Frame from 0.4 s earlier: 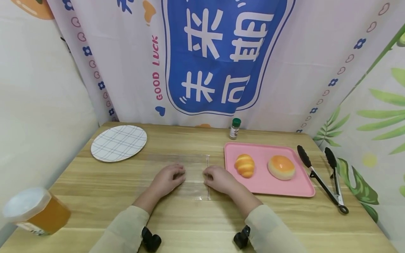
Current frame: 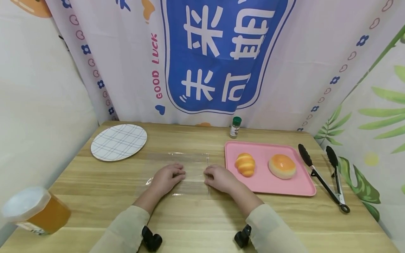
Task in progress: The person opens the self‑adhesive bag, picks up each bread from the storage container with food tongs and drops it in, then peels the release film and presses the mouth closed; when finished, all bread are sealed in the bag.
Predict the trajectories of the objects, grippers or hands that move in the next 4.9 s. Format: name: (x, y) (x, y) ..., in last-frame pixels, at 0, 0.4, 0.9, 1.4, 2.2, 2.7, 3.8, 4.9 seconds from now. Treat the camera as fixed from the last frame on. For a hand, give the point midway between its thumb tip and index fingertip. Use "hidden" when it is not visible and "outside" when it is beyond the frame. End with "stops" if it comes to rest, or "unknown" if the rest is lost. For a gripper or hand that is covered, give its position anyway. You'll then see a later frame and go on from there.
clear self-adhesive plastic bag: (178, 174) (178, 170) (175, 165) (179, 169) stops
round bun: (282, 166) (282, 166) (282, 166) (282, 166) (282, 166) (282, 166) (282, 166) (275, 161)
black and steel food tongs: (326, 179) (326, 179) (326, 179) (326, 179) (326, 176) (325, 176) (312, 187) (305, 181)
left hand: (179, 175) (177, 167) (177, 160) (174, 162) stops
right hand: (199, 177) (198, 177) (199, 177) (218, 166) (322, 172) (322, 173) (311, 187) (301, 185)

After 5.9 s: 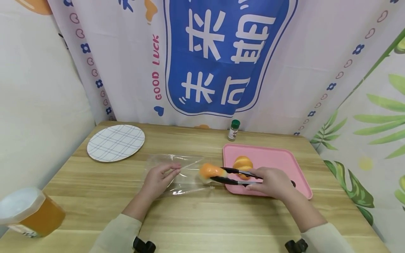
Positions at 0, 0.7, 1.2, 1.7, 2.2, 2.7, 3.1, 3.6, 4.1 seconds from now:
round bun: (211, 172) (187, 176) (182, 175) (172, 174) (161, 173) stops
black and steel food tongs: (244, 178) (217, 177) (207, 177) (202, 178) (198, 178) (197, 179) (199, 179) (206, 180) (227, 179)
left hand: (175, 170) (179, 171) (182, 172) (182, 172) (184, 174) stops
right hand: (242, 179) (215, 178) (205, 177) (199, 177) (197, 178) (195, 178) (195, 178) (200, 178) (222, 180)

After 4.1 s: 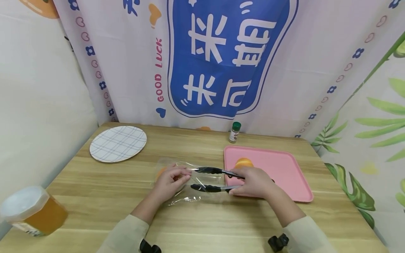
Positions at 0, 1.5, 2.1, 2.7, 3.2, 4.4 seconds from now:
striped croissant: (244, 166) (244, 166) (244, 167) (235, 175) (224, 181) (217, 185)
black and steel food tongs: (228, 181) (274, 175) (275, 176) (267, 183) (257, 184) (249, 184)
right hand: (223, 181) (271, 175) (272, 176) (266, 183) (255, 185) (247, 184)

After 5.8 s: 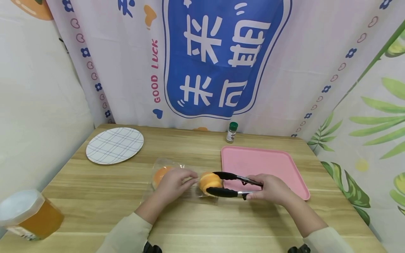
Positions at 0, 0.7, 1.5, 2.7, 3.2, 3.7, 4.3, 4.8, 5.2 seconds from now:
striped croissant: (210, 184) (203, 187) (196, 184) stops
black and steel food tongs: (242, 187) (234, 189) (220, 193) (227, 188) (255, 187) (304, 176) (320, 179) (318, 179) (317, 179)
right hand: (240, 187) (233, 190) (218, 196) (227, 190) (254, 188) (299, 177) (316, 179) stops

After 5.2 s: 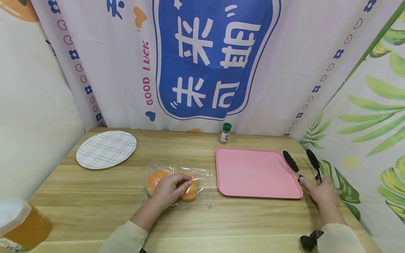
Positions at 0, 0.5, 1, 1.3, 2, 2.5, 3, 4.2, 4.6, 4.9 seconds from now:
clear self-adhesive plastic bag: (176, 186) (174, 184) (171, 183) (171, 184) (175, 196) (177, 195) (181, 191) (194, 179) stops
round bun: (158, 181) (155, 182) (152, 184) (153, 184) (164, 206) (166, 203) (170, 202) (192, 194) stops
striped croissant: (189, 188) (187, 184) (186, 181) (186, 181) (186, 184) (185, 182) (188, 177) (195, 174) (195, 176) (196, 179)
thin clear release film strip: (210, 189) (208, 183) (203, 177) (204, 178) hidden hidden hidden hidden (198, 154) (199, 156)
left hand: (187, 181) (184, 176) (182, 172) (183, 172) (177, 172) (168, 164) (172, 163) (164, 164) (161, 169) (162, 172)
right hand: (309, 175) (263, 166) (200, 190) (192, 189) (199, 181) (200, 178) (204, 174) (220, 162) (224, 164) (226, 166)

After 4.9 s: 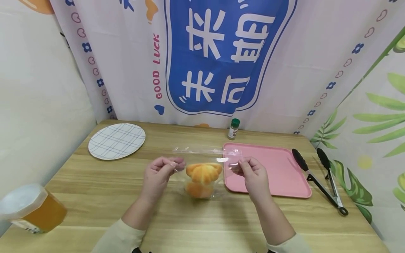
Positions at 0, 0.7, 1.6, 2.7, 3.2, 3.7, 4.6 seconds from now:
thin clear release film strip: (207, 151) (210, 151) (216, 154) (231, 148) (253, 149) (267, 150) (303, 180)
left hand: (170, 165) (175, 158) (183, 158) (178, 155) stops
right hand: (233, 162) (236, 153) (182, 157) (238, 146) (272, 145) (289, 147) (299, 163)

